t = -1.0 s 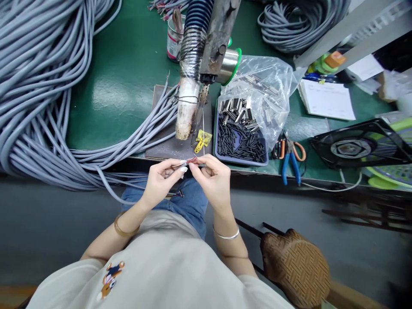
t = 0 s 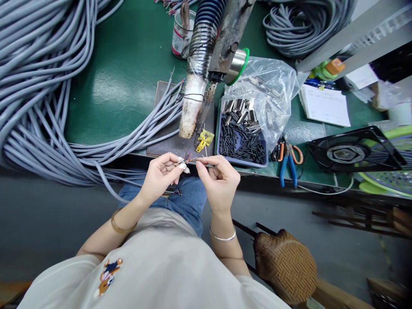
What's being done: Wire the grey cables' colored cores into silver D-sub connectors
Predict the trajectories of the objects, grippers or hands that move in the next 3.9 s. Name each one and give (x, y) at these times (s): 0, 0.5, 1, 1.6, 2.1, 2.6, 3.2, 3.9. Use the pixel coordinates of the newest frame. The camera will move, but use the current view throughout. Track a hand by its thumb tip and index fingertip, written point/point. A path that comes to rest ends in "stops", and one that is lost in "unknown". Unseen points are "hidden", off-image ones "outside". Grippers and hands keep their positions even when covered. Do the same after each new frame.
grey cable with colored cores: (180, 163) (183, 163) (184, 165) (185, 169) stops
left hand: (190, 166)/(181, 167) (195, 168)/(184, 166) (193, 170)/(188, 168) (191, 172)/(191, 170) (194, 172)/(194, 170) (193, 169)/(192, 168) (191, 172)/(196, 169) (191, 169)/(195, 168)

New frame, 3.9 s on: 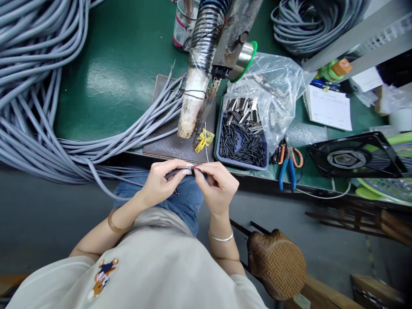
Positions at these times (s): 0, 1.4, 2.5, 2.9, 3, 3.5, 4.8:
grey cable with colored cores: (183, 170) (186, 170) (183, 165) (181, 167) (180, 166) (180, 167) (152, 187)
thin solder wire: (206, 142) (212, 140) (206, 141) (205, 143) (205, 144) (205, 145) (205, 156)
left hand: (188, 171)/(193, 170) (192, 174)/(193, 174) (190, 167)/(185, 172) (190, 168)/(181, 172) (187, 166)/(180, 170) (185, 166)/(179, 169) (155, 187)/(150, 192)
right hand: (196, 170)/(192, 170) (199, 169)/(195, 171) (202, 165)/(197, 167) (193, 170)/(191, 175) (192, 172)/(189, 177) (195, 172)/(190, 164) (202, 183)/(194, 173)

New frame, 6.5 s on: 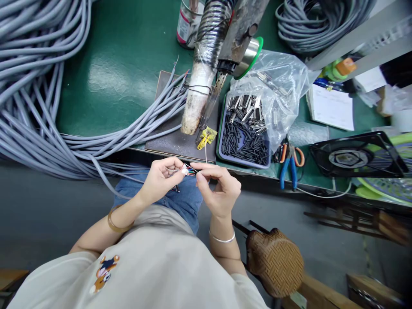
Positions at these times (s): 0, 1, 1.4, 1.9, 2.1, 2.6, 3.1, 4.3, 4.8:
grey cable with colored cores: (183, 170) (152, 194) (179, 173) (163, 157) (162, 159) (171, 159) (185, 159) (188, 148) (189, 148)
silver D-sub connector: hidden hidden hidden hidden hidden (248, 149) (208, 156) (203, 147) (204, 147)
thin solder wire: (206, 146) (209, 148) (255, 132) (227, 99) (225, 100) (239, 109) (219, 126) (215, 126) (216, 127)
left hand: (192, 172)/(184, 175) (157, 194)/(156, 203) (184, 174)/(183, 175) (169, 158)/(165, 161) (166, 159)/(162, 162) (176, 160)/(171, 161) (197, 161)/(185, 164) (196, 149)/(191, 153) (195, 151)/(192, 153)
right hand: (197, 173)/(197, 178) (203, 176)/(203, 177) (242, 162)/(239, 167) (255, 111)/(251, 110) (247, 114)/(243, 113) (250, 148)/(258, 154) (216, 161)/(217, 166) (205, 154)/(205, 160) (204, 156)/(204, 162)

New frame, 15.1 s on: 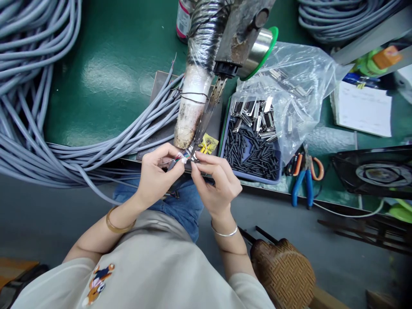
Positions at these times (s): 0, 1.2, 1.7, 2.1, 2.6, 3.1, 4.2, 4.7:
right hand: (193, 165)/(192, 169) (197, 171)/(196, 177) (197, 165)/(196, 169) (196, 168)/(196, 174) (196, 167)/(196, 173) (196, 167)/(197, 174) (195, 168)/(195, 175) (193, 169)/(195, 179)

